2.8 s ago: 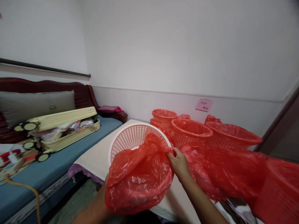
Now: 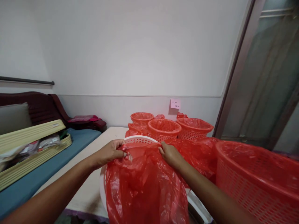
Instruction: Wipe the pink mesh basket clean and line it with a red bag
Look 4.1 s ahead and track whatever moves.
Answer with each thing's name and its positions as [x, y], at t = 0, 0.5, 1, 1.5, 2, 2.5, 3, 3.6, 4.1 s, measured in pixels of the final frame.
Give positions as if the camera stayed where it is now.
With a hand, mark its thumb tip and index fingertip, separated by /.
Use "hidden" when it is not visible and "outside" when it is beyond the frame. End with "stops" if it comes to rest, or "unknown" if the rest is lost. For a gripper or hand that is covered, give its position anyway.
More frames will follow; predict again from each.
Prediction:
pale pink mesh basket: [140, 182] [139, 184] [135, 185] [130, 187] [127, 188] [125, 186] stops
red plastic bag: [146, 185] [144, 186] [139, 183] [137, 183] [136, 184] [133, 183] stops
left hand: [129, 156]/[125, 151] [130, 153]/[129, 153] [127, 139]/[123, 141] [127, 136]/[123, 141] [125, 136]/[119, 140] [120, 135]/[114, 141] [121, 134]/[115, 140] [121, 140]/[118, 144] [124, 142]/[122, 145]
right hand: [160, 147]/[161, 148] [158, 148]/[159, 149] [153, 148]/[156, 151] [152, 151]/[153, 151] [149, 151]/[150, 151] [149, 147]/[149, 149] [150, 145]/[151, 149] [153, 146]/[152, 150] [143, 147]/[143, 148]

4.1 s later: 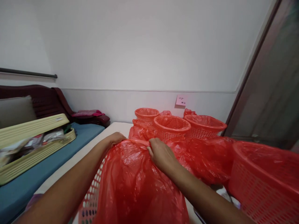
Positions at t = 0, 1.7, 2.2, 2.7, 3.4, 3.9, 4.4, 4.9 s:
pale pink mesh basket: [131, 188] [148, 178] [146, 179] [145, 180] [146, 177] [146, 173] [146, 174] [145, 175]
red plastic bag: [139, 184] [154, 179] [149, 177] [147, 175] [149, 164] [149, 160] [148, 159] [146, 158]
right hand: [151, 146]/[151, 147] [169, 146]/[170, 148] [168, 146]/[169, 148] [168, 146]/[169, 148] [171, 146]/[173, 150] [171, 147]/[173, 150] [170, 147]/[173, 151] [174, 146]/[171, 152]

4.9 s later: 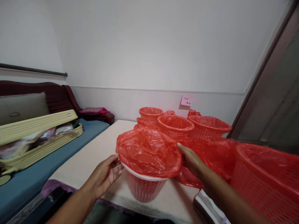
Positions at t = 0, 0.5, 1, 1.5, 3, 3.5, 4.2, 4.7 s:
red plastic bag: [149, 153] [149, 153] [149, 154] [149, 154] [149, 155] [149, 155] [148, 156] [149, 163]
right hand: [176, 143]/[173, 149] [180, 160]/[177, 162] [179, 165]/[180, 166] [178, 171]/[178, 170] [170, 174]/[171, 178] [171, 173]/[173, 177] [178, 170]/[178, 170] [192, 179]/[189, 177]

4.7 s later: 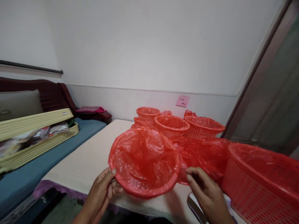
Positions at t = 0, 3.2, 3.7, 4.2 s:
pale pink mesh basket: [144, 164] hidden [166, 198] [148, 171]
red plastic bag: [144, 162] hidden [182, 206] [149, 171]

